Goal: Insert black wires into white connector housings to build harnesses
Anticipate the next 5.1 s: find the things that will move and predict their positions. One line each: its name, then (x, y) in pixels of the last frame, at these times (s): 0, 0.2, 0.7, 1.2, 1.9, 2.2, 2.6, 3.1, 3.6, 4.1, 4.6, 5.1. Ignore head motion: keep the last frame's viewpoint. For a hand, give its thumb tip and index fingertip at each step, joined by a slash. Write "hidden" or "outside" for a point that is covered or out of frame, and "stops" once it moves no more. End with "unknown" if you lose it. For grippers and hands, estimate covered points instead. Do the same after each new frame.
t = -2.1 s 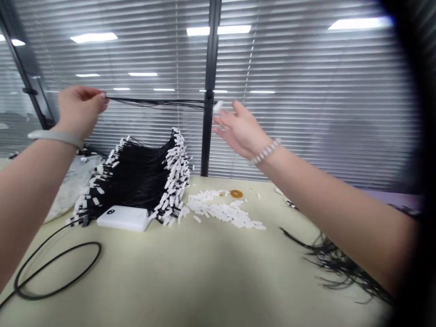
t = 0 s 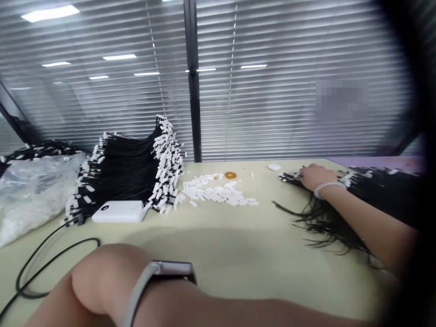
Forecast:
black wire bundle with white connector: hidden hidden hidden hidden (255, 212) (262, 242) (288, 261) (284, 262) (283, 262) (275, 258) (270, 258) (270, 259)
small white connector housing: hidden hidden hidden hidden hidden hidden hidden hidden (229, 200) (223, 228) (218, 232) (218, 231)

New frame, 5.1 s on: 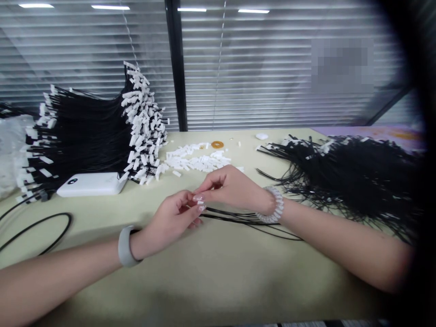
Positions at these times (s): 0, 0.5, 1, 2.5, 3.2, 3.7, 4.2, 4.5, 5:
black wire bundle with white connector: (249, 220) (250, 221) (251, 222) (256, 222) (256, 220) (245, 219) (242, 221) (242, 224) (243, 236)
small white connector housing: (199, 199) (198, 194) (199, 195) (199, 193) (197, 192) (194, 188) (196, 190) (196, 190) (199, 204)
left hand: (204, 206)/(200, 208) (201, 202)/(197, 209) (202, 201)/(197, 209) (202, 199)/(197, 212) (200, 197)/(196, 210) (195, 194)/(193, 205) (198, 196)/(195, 207) (197, 196)/(195, 206) (203, 208)/(199, 218)
right hand: (198, 199)/(199, 199) (214, 202)/(220, 211) (213, 202)/(218, 213) (299, 92)/(297, 79) (228, 167)/(222, 171) (212, 181)/(202, 174) (211, 182)/(201, 180) (212, 186)/(200, 185) (207, 199)/(200, 200)

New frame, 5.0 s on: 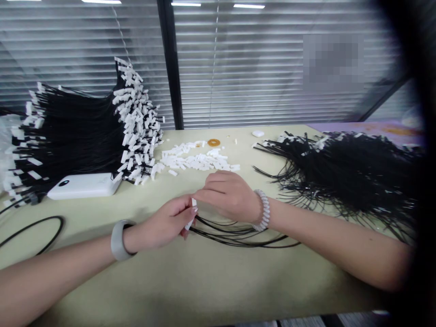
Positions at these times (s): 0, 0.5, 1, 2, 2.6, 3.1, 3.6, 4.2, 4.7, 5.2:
black wire bundle with white connector: (238, 234) (242, 218) (239, 221) (248, 221) (227, 221) (226, 226) (226, 228) (234, 238) (236, 246) (225, 211)
small white connector housing: (194, 203) (187, 189) (188, 191) (208, 215) (208, 218) (202, 208) (205, 213) (208, 217) (208, 222) (193, 196)
left hand: (198, 207)/(194, 217) (193, 196)/(190, 207) (194, 196)/(191, 208) (200, 221)/(197, 222) (202, 222)/(199, 225) (199, 217)/(197, 225) (200, 220)/(198, 227) (205, 225)/(202, 235) (209, 229)/(203, 239) (198, 203)/(199, 213)
right hand: (202, 198)/(196, 199) (211, 192)/(228, 198) (206, 200)/(216, 210) (247, 171)/(244, 164) (232, 219)/(224, 217) (230, 218)/(221, 217) (226, 218)/(219, 219) (232, 215)/(223, 212) (226, 219)/(220, 217) (231, 213)/(237, 221)

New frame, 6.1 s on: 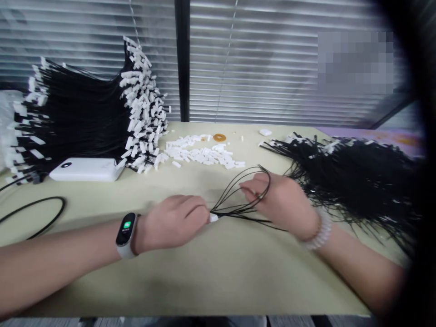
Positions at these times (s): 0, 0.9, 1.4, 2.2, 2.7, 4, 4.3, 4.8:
black wire bundle with white connector: (242, 205) (253, 208) (244, 213) (246, 236) (246, 242) (245, 240) (228, 227) (230, 232)
small white connector housing: (212, 216) (205, 200) (202, 191) (209, 200) (210, 204) (207, 197) (207, 196) (210, 201)
left hand: (204, 215)/(202, 217) (201, 215)/(202, 217) (204, 200)/(201, 210) (213, 208)/(210, 219) (213, 213)/(211, 225) (212, 206)/(208, 217) (212, 205)/(208, 216) (214, 211)/(209, 221)
right hand: (247, 191)/(246, 192) (279, 165)/(276, 164) (263, 185)/(258, 183) (242, 201)/(235, 202) (242, 204)/(234, 201) (238, 205)/(234, 200) (232, 223)/(234, 232) (227, 225)/(244, 239)

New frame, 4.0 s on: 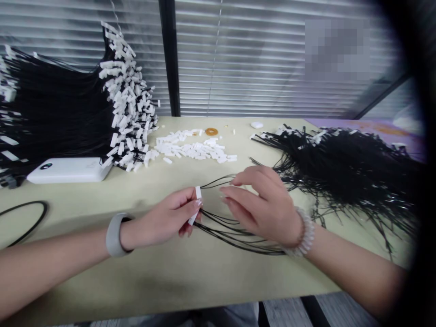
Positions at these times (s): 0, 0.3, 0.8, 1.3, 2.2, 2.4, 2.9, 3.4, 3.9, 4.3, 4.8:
black wire bundle with white connector: (235, 233) (219, 221) (222, 226) (239, 221) (233, 223) (234, 224) (233, 225) (231, 226) (231, 233) (227, 233) (228, 227)
small white connector housing: (198, 193) (197, 192) (201, 197) (200, 194) (200, 195) (203, 199) (204, 201) (204, 202) (204, 207) (206, 210) (204, 197)
left hand: (203, 201)/(200, 212) (202, 201)/(199, 211) (204, 206)/(200, 217) (203, 202)/(199, 213) (203, 204)/(200, 214) (205, 208)/(201, 218) (206, 210)/(201, 221) (206, 213)/(201, 223) (206, 216)/(202, 227) (206, 216)/(202, 228) (209, 206)/(204, 217)
right hand: (228, 199)/(224, 194) (223, 217)/(226, 225) (219, 218)/(235, 232) (244, 183)/(240, 185) (226, 197)/(227, 201) (230, 190)/(236, 201) (229, 198)/(233, 204) (228, 201)/(229, 203) (226, 199)/(219, 202) (224, 205)/(215, 208) (222, 198)/(213, 195)

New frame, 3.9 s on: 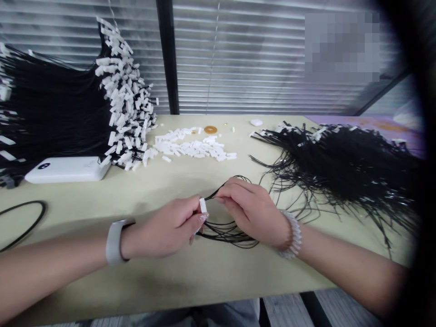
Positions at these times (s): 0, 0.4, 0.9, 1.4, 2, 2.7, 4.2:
black wire bundle with white connector: (230, 231) (226, 231) (227, 225) (209, 178) (219, 183) (244, 187) (241, 198)
small white connector housing: (203, 205) (205, 208) (203, 196) (174, 174) (192, 190) hidden hidden
left hand: (205, 214)/(201, 225) (205, 214)/(201, 226) (207, 204)/(203, 215) (186, 177)/(187, 187) (200, 196)/(198, 204) (192, 206)/(194, 208) (196, 209)/(196, 209)
right hand: (225, 197)/(218, 200) (222, 203)/(214, 206) (221, 196)/(212, 193) (235, 185)/(245, 198) (218, 204)/(218, 206) (293, 134)/(291, 119) (288, 135)/(290, 133)

